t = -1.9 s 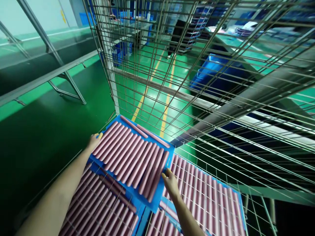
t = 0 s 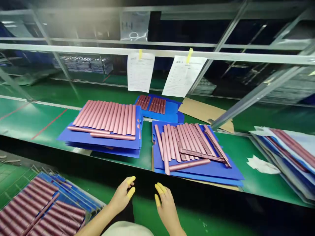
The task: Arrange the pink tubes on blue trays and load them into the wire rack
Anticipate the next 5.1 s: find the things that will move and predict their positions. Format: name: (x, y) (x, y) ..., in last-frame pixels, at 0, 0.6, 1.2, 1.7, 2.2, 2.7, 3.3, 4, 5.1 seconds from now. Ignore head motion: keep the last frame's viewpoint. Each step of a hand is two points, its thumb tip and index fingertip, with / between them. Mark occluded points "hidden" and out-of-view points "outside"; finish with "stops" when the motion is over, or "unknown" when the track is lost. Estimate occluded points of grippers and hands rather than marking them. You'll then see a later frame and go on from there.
long pink tube shell: (202, 155) (202, 155) (202, 155) (202, 155) (202, 155) (202, 155) (202, 155) (208, 156) (237, 154)
long pink tube shell: (190, 165) (190, 165) (190, 165) (190, 165) (190, 165) (190, 165) (190, 165) (190, 165) (199, 165)
pink tube shell: (165, 154) (165, 154) (165, 148) (163, 144) (165, 141) stops
left hand: (133, 189)/(136, 179) (160, 142)/(158, 136) (162, 140)/(161, 135) (160, 140)/(158, 137) (169, 143)/(168, 138) (174, 142)/(176, 138) (182, 165)/(181, 155) (170, 157)/(169, 150) (185, 174)/(188, 166)
right hand: (158, 196)/(155, 186) (169, 171)/(163, 161) (174, 154)/(170, 148) (166, 158)/(165, 148) (173, 157)/(171, 148) (183, 146)/(182, 141) (184, 140)/(182, 134) (186, 142)/(182, 138) (233, 149)/(234, 145)

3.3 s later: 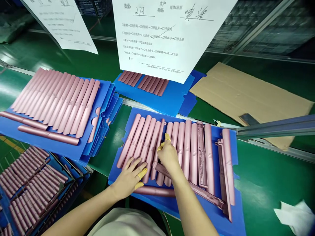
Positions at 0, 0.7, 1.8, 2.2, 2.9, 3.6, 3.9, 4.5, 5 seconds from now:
long pink tube shell: (190, 186) (191, 187) (254, 203) (225, 167) (238, 171) (278, 197) (273, 208) (286, 213) (286, 213)
long pink tube shell: (157, 191) (157, 191) (169, 192) (166, 199) (171, 175) (216, 187) (207, 186) (192, 170) (156, 175)
long pink tube shell: (224, 178) (224, 178) (224, 178) (224, 178) (224, 178) (262, 211) (252, 191) (255, 190) (255, 190)
pink tube shell: (202, 154) (202, 154) (202, 154) (202, 154) (202, 154) (202, 154) (202, 154) (202, 154) (210, 157)
left hand: (143, 185)/(148, 170) (130, 169)/(133, 159) (143, 196)/(151, 188) (143, 199)/(149, 200) (175, 189)/(167, 172) (238, 194)/(223, 183) (224, 182)/(210, 177) (206, 163)/(195, 156) (162, 166)/(157, 159)
right hand: (163, 148)/(167, 135) (162, 156)/(160, 147) (249, 203)/(259, 192) (227, 170)/(233, 163) (239, 178)/(239, 167) (265, 181)/(267, 175) (254, 173)/(261, 171) (230, 171)/(230, 161) (214, 160)/(208, 147)

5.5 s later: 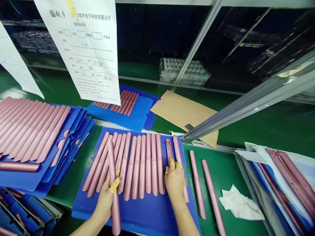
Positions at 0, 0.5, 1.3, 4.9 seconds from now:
long pink tube shell: (114, 187) (114, 188) (132, 187) hidden
left hand: (120, 177)/(119, 172) (120, 182)/(120, 176) (132, 177)/(137, 176) (107, 173)/(113, 163)
right hand: (170, 166)/(172, 159) (169, 159)/(167, 153) (157, 180)/(158, 167) unknown

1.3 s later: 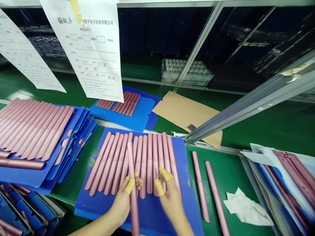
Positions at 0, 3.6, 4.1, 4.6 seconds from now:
blue tray with a row of pink tubes: (140, 180) hidden hidden (145, 170)
left hand: (134, 177)/(138, 176) (109, 172)/(114, 163) (116, 175)/(122, 172) (131, 180)/(135, 178)

